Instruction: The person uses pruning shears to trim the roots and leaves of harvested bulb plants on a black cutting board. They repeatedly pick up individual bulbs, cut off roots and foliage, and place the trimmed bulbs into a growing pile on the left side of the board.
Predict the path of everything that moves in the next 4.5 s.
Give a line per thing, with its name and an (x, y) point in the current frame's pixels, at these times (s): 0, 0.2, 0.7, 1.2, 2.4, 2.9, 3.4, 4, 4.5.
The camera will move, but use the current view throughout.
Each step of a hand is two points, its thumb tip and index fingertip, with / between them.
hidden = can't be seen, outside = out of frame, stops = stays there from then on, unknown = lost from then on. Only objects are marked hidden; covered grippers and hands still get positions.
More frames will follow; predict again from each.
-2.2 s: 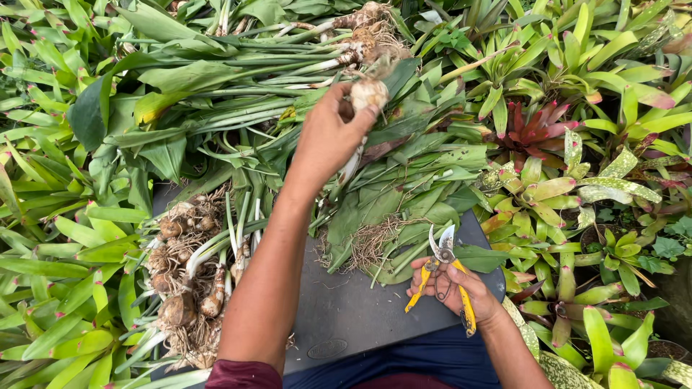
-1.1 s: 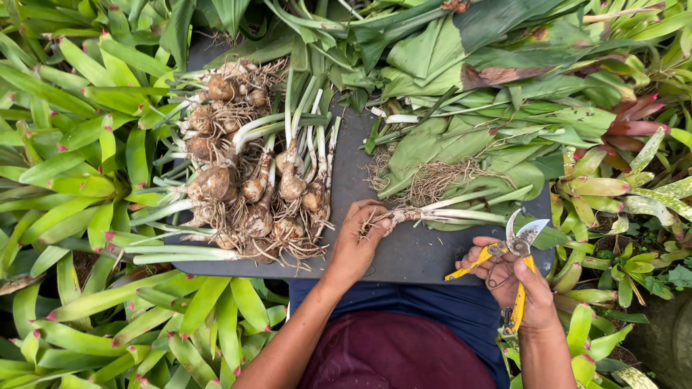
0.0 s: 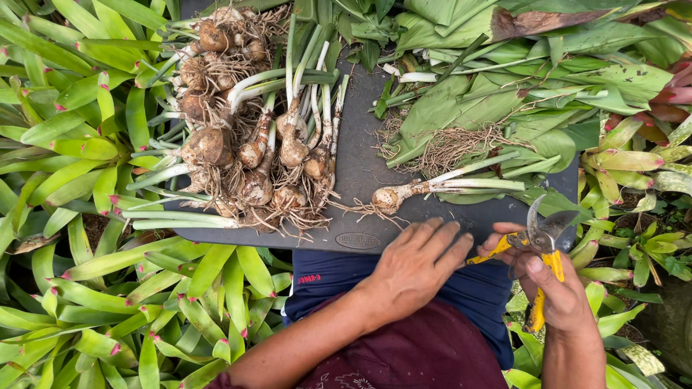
yellow-handled pruning shears: (536, 247) (532, 250) (462, 222) (462, 212) (423, 255) (427, 242) (433, 253) (417, 245) (413, 244)
left hand: (454, 263)/(472, 242) (439, 213)/(432, 178) (411, 228)/(368, 193) (393, 211)/(381, 201) (370, 233)/(369, 235) (370, 233)/(368, 237) (371, 236)/(368, 240) stops
right hand: (529, 262)/(496, 235) (528, 265)/(496, 233) (453, 233)/(431, 216) (451, 224)/(427, 211) (404, 266)/(421, 281) (409, 253)/(436, 262) (409, 262)/(434, 267) (395, 257)/(427, 265) (393, 255)/(422, 259)

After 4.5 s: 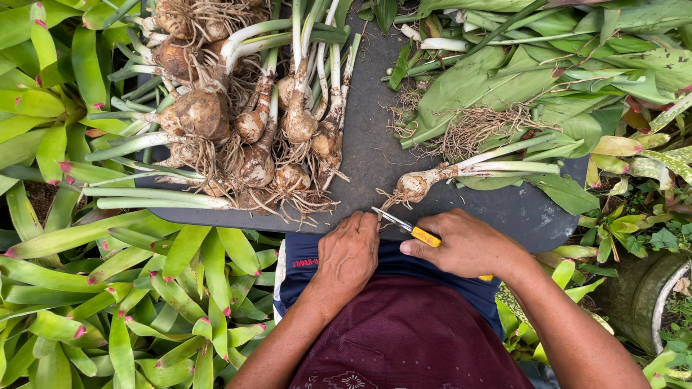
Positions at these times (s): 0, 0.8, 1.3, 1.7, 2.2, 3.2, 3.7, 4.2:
yellow-handled pruning shears: (423, 236) (488, 274) (518, 270) (542, 266) (504, 235) (547, 238) (565, 241) (589, 256)
bulb with short cut stalks: (415, 185) (519, 174) (473, 184) (448, 232) (339, 126) (280, 113) stops
pile of leaf and root trimmings: (484, 117) (484, 117) (484, 117) (484, 117) (484, 117) (484, 117) (504, 102) (490, 117)
left hand: (379, 227)/(373, 233) (525, 126)/(580, 84) (444, 178)/(449, 175) (461, 209)/(478, 189) (357, 147)/(349, 102) (428, 131)/(412, 101) (457, 140)/(480, 129) (491, 218)/(533, 214)
right hand: (401, 246)/(431, 252) (465, 277)/(467, 279) (499, 275)/(488, 271) (533, 274)/(504, 264) (499, 245)/(471, 239) (550, 252)/(503, 227) (577, 253)/(525, 225) (601, 272)/(544, 236)

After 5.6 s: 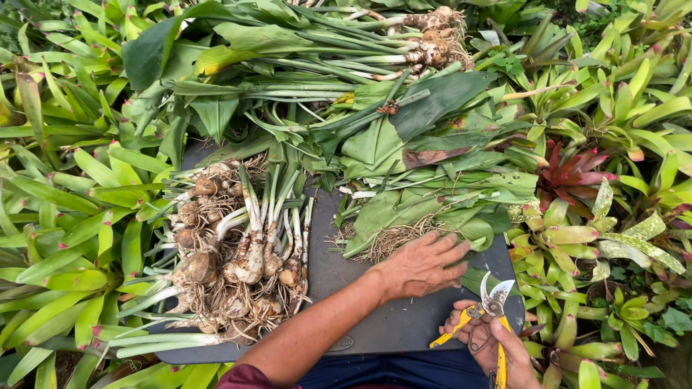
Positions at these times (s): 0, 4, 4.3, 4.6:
yellow-handled pruning shears: (486, 317) (506, 333) (506, 335) (504, 347)
round bulb with long roots and stems: hidden hidden (481, 217) (438, 268)
yellowed leaf: hidden hidden (163, 177) (240, 203)
bunch of green leaves with flower stalk: hidden hidden (75, 146) (223, 161)
right hand: (496, 322)/(457, 306) (516, 336)/(471, 316) (515, 341)/(471, 318) (510, 354)/(471, 332)

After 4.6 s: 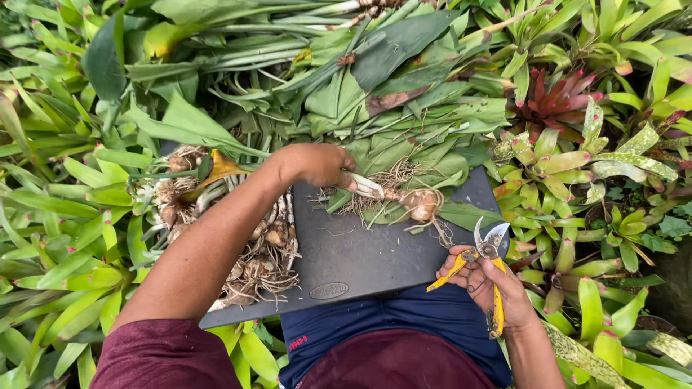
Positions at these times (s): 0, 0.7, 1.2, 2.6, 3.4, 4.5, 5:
yellow-handled pruning shears: (481, 259) (453, 263) (427, 236) (395, 205) (396, 215) (429, 244) (456, 230)
yellowed leaf: (216, 168) (211, 183) (208, 209) (217, 219) (213, 217) (219, 211) (440, 36)
pale yellow leaf stalk: hidden (301, 194) (308, 222) (309, 251) (320, 249) (313, 253) (281, 201)
left hand: (359, 191)/(357, 182) (362, 214)/(355, 207) (350, 213)/(349, 211) (343, 229)/(351, 231) (346, 237)/(353, 240) (253, 236)/(249, 210) (365, 114)/(375, 97)
right hand: (486, 263)/(451, 252) (448, 268)/(431, 263) (407, 244)/(424, 264) (384, 224)/(416, 227) (379, 228)/(413, 241) (415, 253)/(440, 268) (435, 237)/(457, 258)

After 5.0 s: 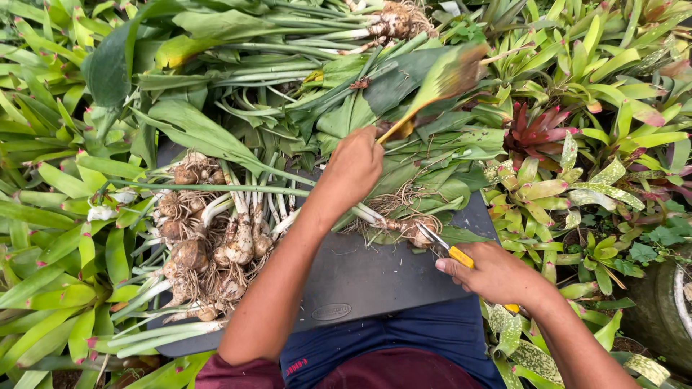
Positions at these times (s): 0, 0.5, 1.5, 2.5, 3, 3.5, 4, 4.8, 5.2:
yellow-handled pruning shears: (457, 254) (427, 168) (401, 150) (416, 278) (408, 292) (396, 329) (330, 264) (316, 247) (313, 245)
yellowed leaf: (449, 76) (409, 87) stops
bunch of green leaves with flower stalk: (203, 135) (203, 135) (203, 135) (203, 135) (205, 148) (176, 153) (180, 151) stops
pale yellow leaf stalk: (290, 220) (280, 195) (264, 154) (343, 102) stops
left hand: (379, 142)/(385, 126) (360, 153)/(354, 132) (335, 126)/(332, 128) (314, 219)/(316, 223) (292, 200)/(310, 191) (307, 221)/(300, 206) (299, 211)/(292, 209) stops
right hand: (438, 260)/(458, 281) (408, 169)/(423, 197) (386, 150)/(408, 171) (407, 283)/(408, 300) (395, 298)/(396, 316) (385, 353)/(371, 331) (318, 283)/(319, 277) (301, 256)/(297, 260) (299, 251)/(293, 275)

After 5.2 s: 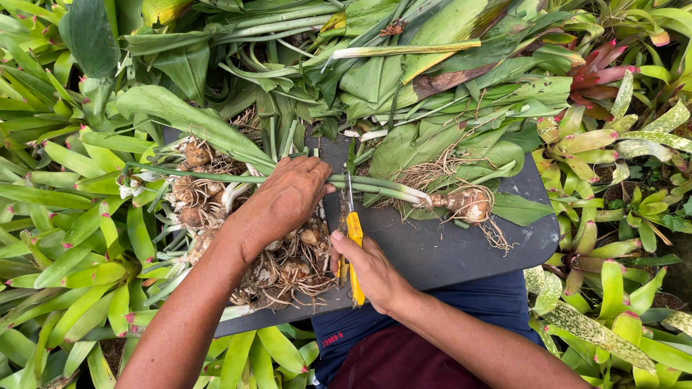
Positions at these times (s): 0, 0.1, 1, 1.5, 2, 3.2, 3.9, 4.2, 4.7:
yellow-handled pruning shears: (350, 225) (350, 224) (408, 240) (454, 246) (466, 249) (427, 81) (449, 103) (483, 121) (489, 132)
bunch of green leaves with flower stalk: (195, 124) (194, 123) (132, 39) outside hidden (327, 60) (325, 56) (346, 26) (382, 30)
left hand: (332, 189)/(326, 180) (333, 189)/(326, 181) (362, 104)/(355, 103) outside unknown
right hand: (336, 233)/(330, 258) (336, 234)/(334, 260) (394, 256)/(391, 272) (438, 259)/(428, 252) (451, 264)/(439, 255) (414, 99)/(421, 116) (440, 124)/(451, 145) (463, 142)/(476, 169) (469, 154)/(486, 183)

